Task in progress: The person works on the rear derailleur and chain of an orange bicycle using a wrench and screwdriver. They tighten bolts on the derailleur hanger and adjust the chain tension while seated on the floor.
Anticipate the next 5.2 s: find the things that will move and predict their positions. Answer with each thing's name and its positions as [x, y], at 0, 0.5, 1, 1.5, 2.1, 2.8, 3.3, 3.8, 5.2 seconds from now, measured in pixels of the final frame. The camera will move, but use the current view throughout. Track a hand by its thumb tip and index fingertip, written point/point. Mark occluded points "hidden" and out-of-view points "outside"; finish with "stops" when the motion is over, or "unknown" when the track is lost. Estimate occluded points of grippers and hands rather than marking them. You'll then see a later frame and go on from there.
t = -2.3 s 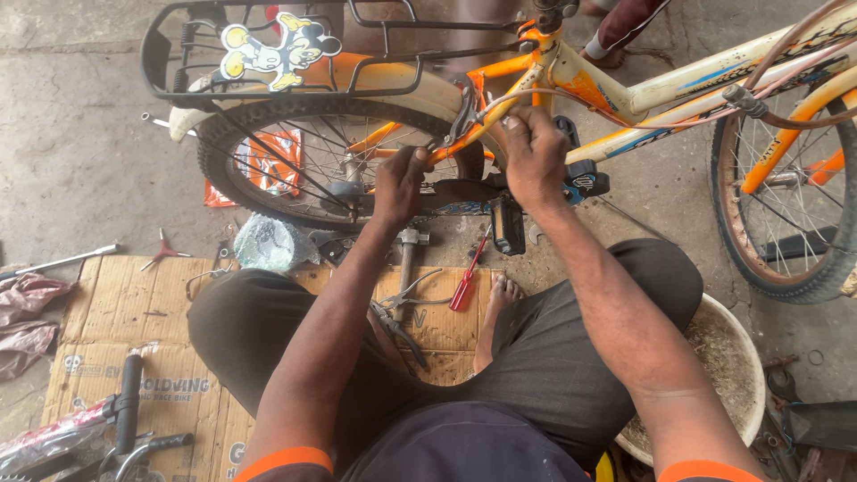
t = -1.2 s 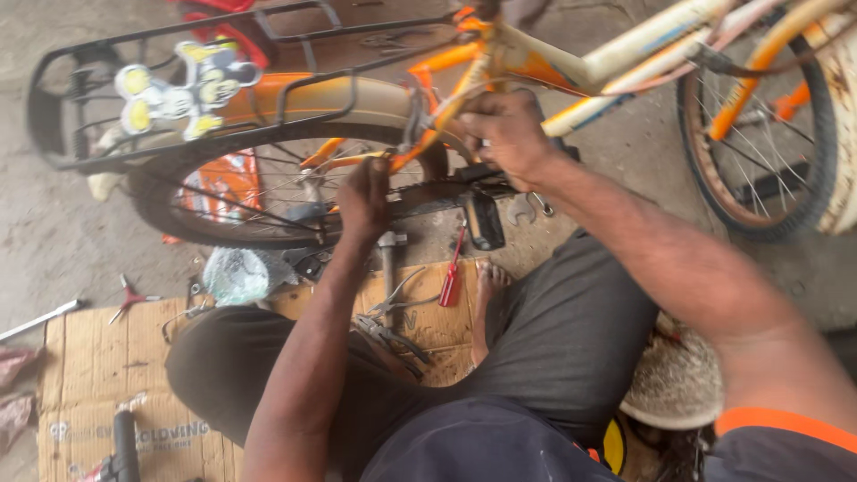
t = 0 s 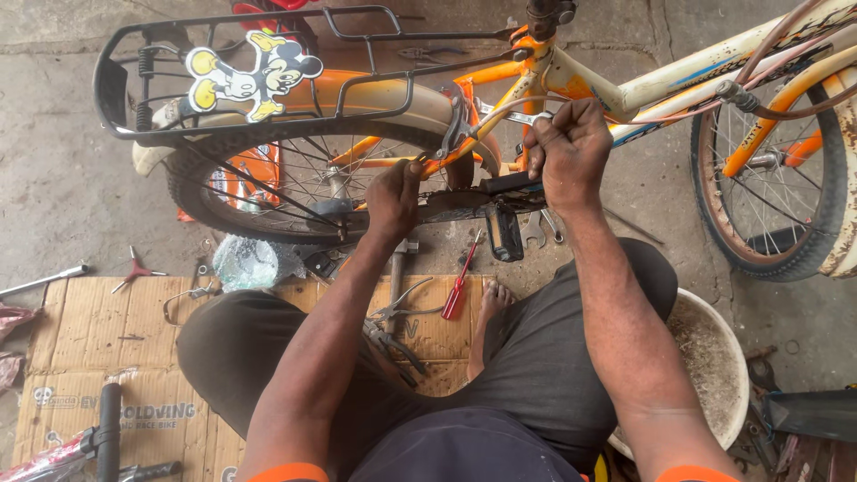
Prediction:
orange and cream bicycle: [522, 127] [513, 113] [520, 120] [508, 152] [516, 138] [491, 164] [516, 133] [515, 110] [520, 108]
small silver wrench: [532, 119] [527, 117] [573, 123] [498, 180] [511, 217] [476, 243] [443, 266] hidden [487, 168]
left hand: [415, 163]/[413, 178] [410, 159]/[413, 160] [405, 154]/[410, 158] [406, 153]/[410, 162] [415, 163]/[412, 159] [429, 168]/[425, 152] [423, 161]/[413, 153] [487, 193]/[484, 176] [449, 175]/[450, 151]
right hand: [540, 118]/[557, 120] [554, 118]/[554, 103] [601, 127]/[598, 117] [507, 200]/[493, 175] [482, 258]/[468, 253] [467, 251]/[473, 247] [444, 281]/[446, 274] [493, 203]/[495, 193] [458, 181]/[454, 174]

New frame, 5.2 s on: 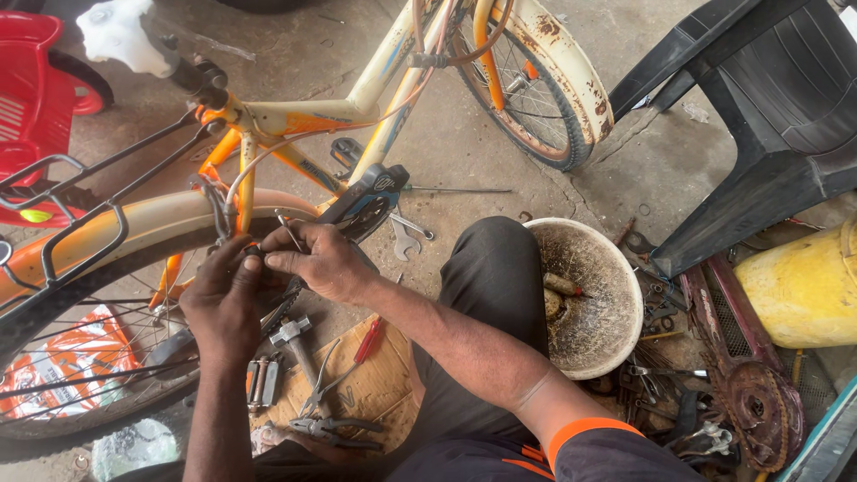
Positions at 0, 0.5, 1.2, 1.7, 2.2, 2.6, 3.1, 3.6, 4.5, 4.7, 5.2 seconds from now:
small silver wrench: [291, 233] [279, 243] [289, 235] [292, 231] [283, 229] [266, 250] [280, 233] [282, 233] [281, 281] [278, 281] [265, 263]
left hand: [254, 261]/[246, 238] [233, 255]/[257, 266] [247, 270]/[233, 257] [257, 269]/[247, 251] [248, 272]/[228, 241] [218, 259]/[232, 251] [219, 268]/[219, 257] [206, 276]/[195, 258] [216, 257]/[208, 240] [213, 258]/[205, 241] [221, 261]/[213, 245]
right hand: [269, 259]/[265, 254] [261, 268]/[255, 262] [260, 265]/[258, 258] [265, 259]/[262, 254] [256, 256]/[251, 248] [242, 273]/[238, 266] [255, 263]/[252, 256] [257, 265]/[253, 257] [265, 295]/[267, 288] [259, 292]/[257, 288] [245, 264]/[246, 258]

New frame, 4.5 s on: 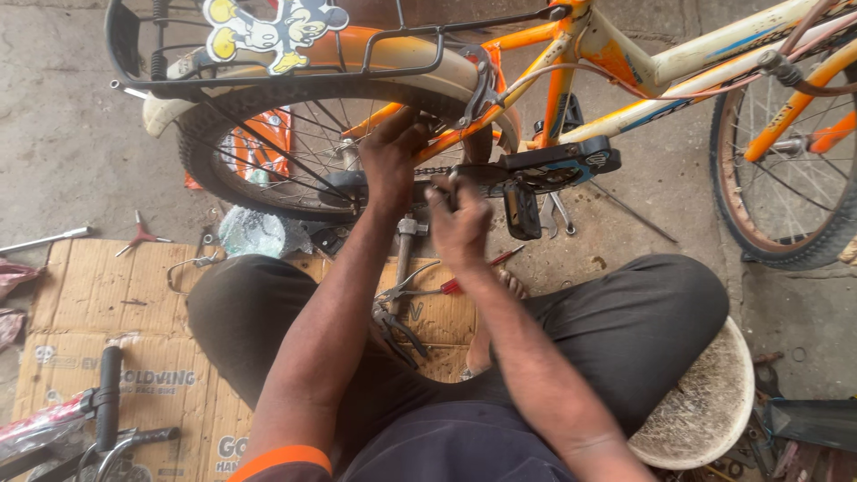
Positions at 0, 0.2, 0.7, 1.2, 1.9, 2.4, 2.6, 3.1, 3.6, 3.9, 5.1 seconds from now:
orange and cream bicycle: [549, 91] [549, 98] [549, 97] [550, 100] [552, 92] [550, 92] [546, 79] [520, 58] [515, 68] [517, 72] [517, 63]
small silver wrench: [453, 185] [450, 183] [456, 162] [449, 154] [548, 176] outside [658, 32] [574, 130] [472, 125] [468, 129] [459, 122]
left hand: [420, 128]/[422, 110] [418, 128]/[420, 109] [422, 135]/[423, 117] [423, 134]/[426, 119] [435, 134]/[434, 126] [435, 132]/[435, 115] [437, 125]/[438, 107] [440, 112]/[436, 97] [432, 115]/[432, 101] stops
right hand: [433, 188]/[437, 183] [429, 182]/[429, 177] [440, 151]/[443, 147] [439, 144]/[446, 140] [535, 146]/[525, 153] outside unknown

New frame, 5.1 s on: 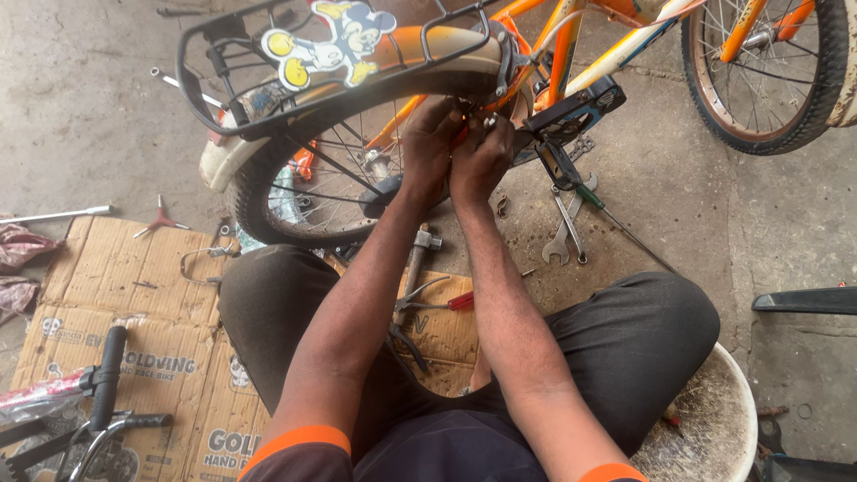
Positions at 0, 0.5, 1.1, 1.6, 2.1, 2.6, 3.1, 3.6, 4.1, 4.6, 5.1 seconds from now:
small silver wrench: [487, 126] [492, 132] [484, 139] [488, 156] [486, 156] [483, 148] [478, 141] [479, 137] [476, 134] [486, 139] [486, 140]
right hand: [479, 117]/[484, 113] [479, 111]/[483, 109] [473, 116]/[479, 113] [474, 143]/[480, 125] [477, 134]/[479, 131] [469, 120]/[474, 123] [471, 117]/[478, 111] stops

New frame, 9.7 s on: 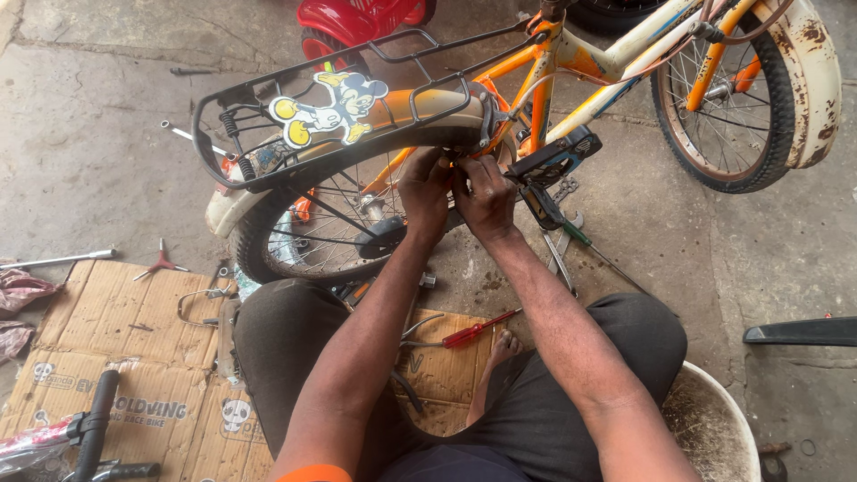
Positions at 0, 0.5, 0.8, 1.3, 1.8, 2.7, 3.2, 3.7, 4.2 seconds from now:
left hand: [444, 160]/[444, 149] [443, 162]/[444, 151] [444, 162]/[443, 150] [444, 160]/[443, 148] [446, 162]/[445, 151] [442, 158]/[447, 150] [448, 149]/[456, 147] [454, 145]/[461, 141] [456, 142]/[460, 139]

